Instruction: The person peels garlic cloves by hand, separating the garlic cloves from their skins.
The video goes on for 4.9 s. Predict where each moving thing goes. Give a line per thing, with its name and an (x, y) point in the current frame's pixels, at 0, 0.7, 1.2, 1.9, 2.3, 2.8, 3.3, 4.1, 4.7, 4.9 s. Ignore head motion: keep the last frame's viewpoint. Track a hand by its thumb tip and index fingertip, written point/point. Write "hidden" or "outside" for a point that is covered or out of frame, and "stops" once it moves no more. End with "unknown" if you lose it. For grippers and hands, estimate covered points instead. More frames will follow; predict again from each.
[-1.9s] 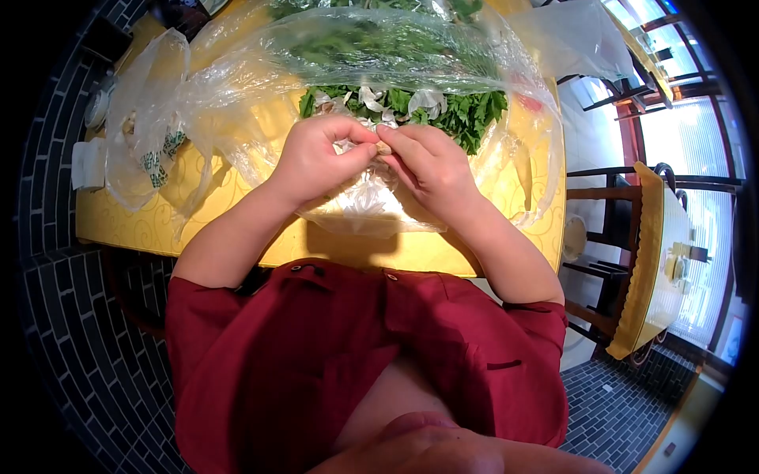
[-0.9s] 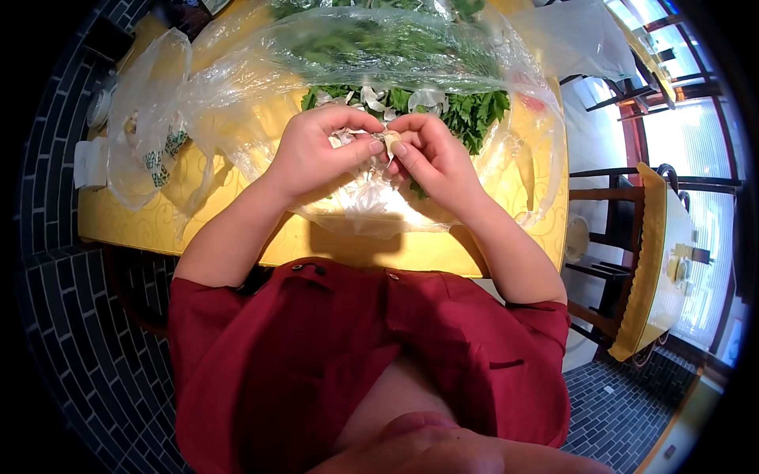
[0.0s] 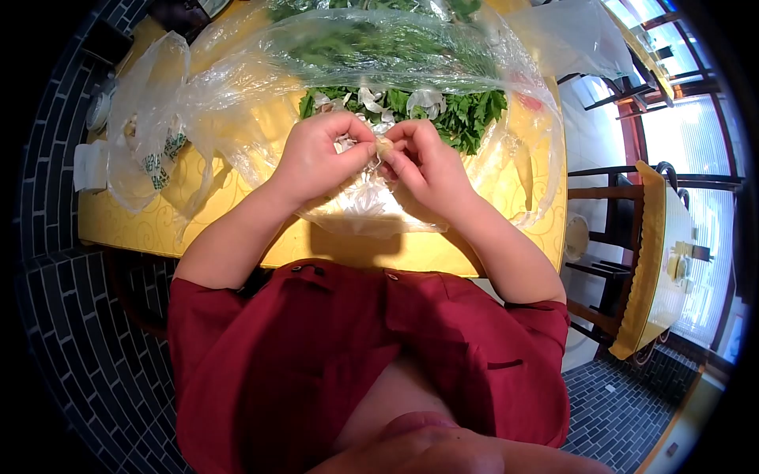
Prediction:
large garlic clove: (384, 146) (397, 139) (387, 145) (379, 162) (380, 164) (385, 158) (385, 156) (386, 155) (384, 155) (387, 147)
left hand: (368, 148)/(366, 144) (363, 134)/(359, 129) (374, 147)/(370, 135) (369, 161)/(375, 155) (368, 161)/(375, 157) (369, 158)/(376, 153) (372, 157)/(375, 152) (386, 171)/(380, 157) (380, 175)/(374, 168) (373, 155)/(373, 148)
right hand: (385, 157)/(392, 138) (403, 145)/(395, 125) (386, 158)/(382, 136) (383, 172)/(382, 156) (385, 173)/(386, 159) (386, 173)/(386, 148) (383, 172)/(384, 148) (392, 156)/(394, 148) (395, 154)/(393, 151) (397, 145)/(396, 142)

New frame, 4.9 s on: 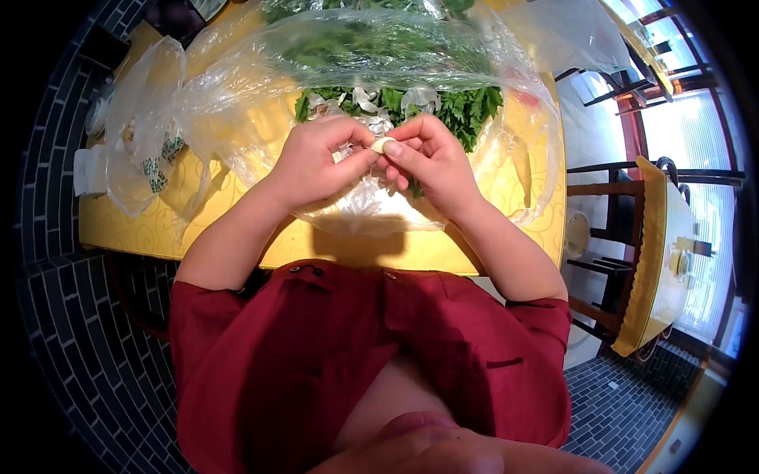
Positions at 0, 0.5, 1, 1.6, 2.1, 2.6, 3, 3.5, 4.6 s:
left hand: (369, 155)/(368, 147) (354, 149)/(359, 144) (365, 154)/(363, 154) (342, 118)/(339, 121) (370, 156)/(371, 134) (362, 153)/(368, 145) (342, 129)/(352, 118) (365, 156)/(378, 143) (361, 157)/(365, 147)
right hand: (392, 144)/(392, 141) (388, 152)/(386, 147) (392, 148)/(380, 142) (404, 138)/(383, 128) (396, 140)/(376, 133) (383, 156)/(370, 136) (389, 149)/(375, 124) (381, 164)/(370, 145) (386, 151)/(379, 146)

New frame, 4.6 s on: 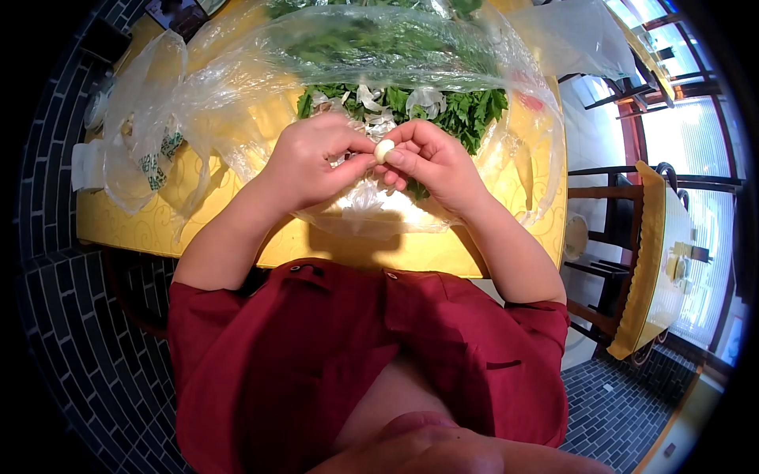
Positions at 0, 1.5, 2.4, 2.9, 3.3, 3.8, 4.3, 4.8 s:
partial garlic bulb: hidden (356, 131) (371, 147) (379, 146) (367, 129) (357, 127) (376, 143) (386, 158)
left hand: (364, 157)/(369, 147) (361, 130)/(377, 110) (364, 133)/(381, 118) (373, 153)/(380, 109) (358, 148)/(381, 110) (362, 141)/(373, 112) (373, 157)/(381, 128) (378, 171)/(386, 138)
right hand: (390, 152)/(383, 147) (380, 163)/(382, 163) (387, 157)/(385, 158) (394, 146)/(389, 154) (381, 162)/(379, 148) (393, 149)/(394, 132) (388, 148)/(402, 146) (383, 164)/(391, 157)

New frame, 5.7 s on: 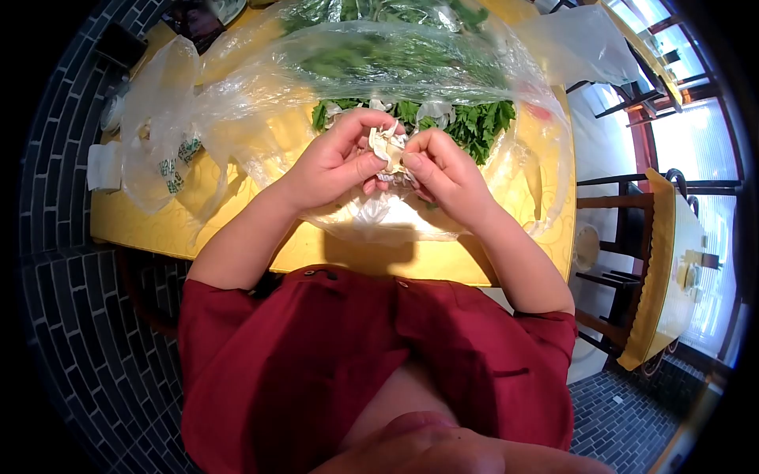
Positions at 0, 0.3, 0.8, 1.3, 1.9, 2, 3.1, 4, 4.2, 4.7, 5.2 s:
partial garlic bulb: (387, 149) (367, 138) (359, 154) (351, 154) (349, 152) (355, 158) (356, 158) (360, 157) (354, 153) (345, 144) (361, 158)
small garlic clove: hidden (410, 149) (398, 158) (398, 165) (399, 158) (396, 161) (398, 169) (394, 169) (399, 160) (406, 153) (394, 164)
left hand: (379, 160)/(393, 128) (366, 139)/(373, 122) (392, 165)/(390, 152) (385, 165)/(386, 156) (381, 157)/(380, 147) (386, 167)/(384, 154) (389, 172)/(387, 167) (381, 170)/(382, 168) (375, 165)/(378, 163) (376, 149)/(379, 149) (387, 169)/(388, 163)
right hand: (407, 158)/(406, 160) (419, 147)/(406, 141) (410, 155)/(408, 150) (406, 163)/(408, 155) (409, 159)/(411, 151) (407, 162)/(408, 152) (400, 180)/(399, 165) (398, 180)/(402, 167) (403, 166)/(403, 155) (408, 160)/(409, 152) (398, 166)/(404, 160)

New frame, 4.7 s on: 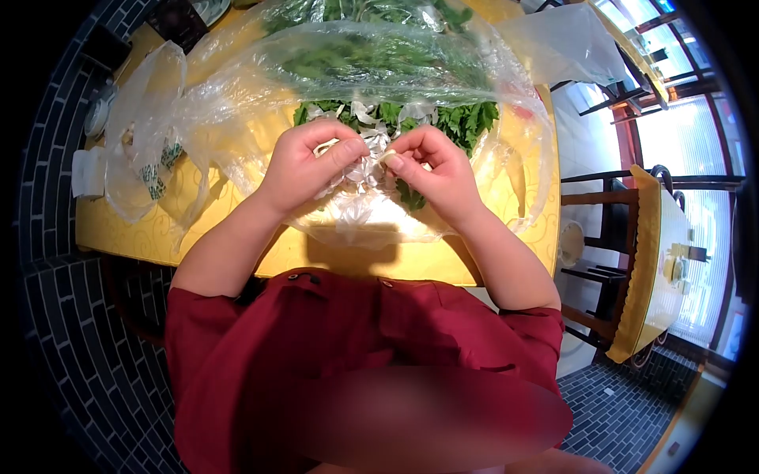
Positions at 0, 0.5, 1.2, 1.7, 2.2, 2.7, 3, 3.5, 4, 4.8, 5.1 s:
partial garlic bulb: (326, 147) (343, 161) (346, 173) (336, 156) (335, 155) (333, 156) (339, 166) (347, 169) (342, 164) stops
small garlic clove: (388, 155) (376, 167) (380, 178) (374, 167) (378, 164) (387, 159) (381, 166) (378, 165) (376, 171) (377, 164) (380, 163)
left hand: (358, 152)/(361, 152) (369, 172)/(370, 165) (374, 190)/(366, 181) (365, 165)/(364, 166) (361, 166)/(362, 163) (360, 159)/(363, 150) (367, 173)/(368, 161) (362, 168)/(363, 162) (358, 162)/(355, 157) (370, 171)/(365, 158) (367, 171)/(366, 159)
right hand: (390, 162)/(391, 154) (380, 169)/(386, 163) (388, 164)/(385, 166) (384, 165)/(383, 158) (380, 173)/(382, 159) (397, 149)/(395, 150) (390, 156)/(391, 158) (384, 157)/(392, 163) (383, 163)/(384, 163) (393, 159)/(388, 158) (393, 158)/(388, 157)

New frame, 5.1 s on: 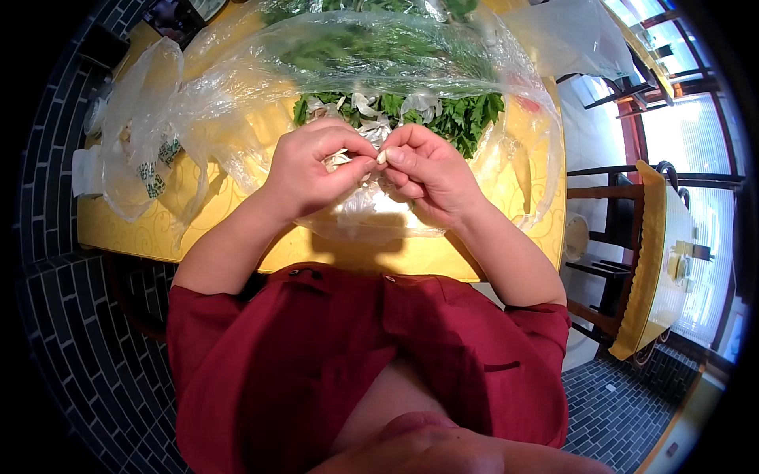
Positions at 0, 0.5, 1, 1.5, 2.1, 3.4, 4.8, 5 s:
right hand: (395, 151)/(390, 150) (389, 153)/(387, 151) (392, 153)/(388, 152) (392, 152)/(387, 148) (388, 153)/(387, 151) (392, 156)/(387, 146) (384, 169)/(382, 150) (382, 170)/(383, 154)

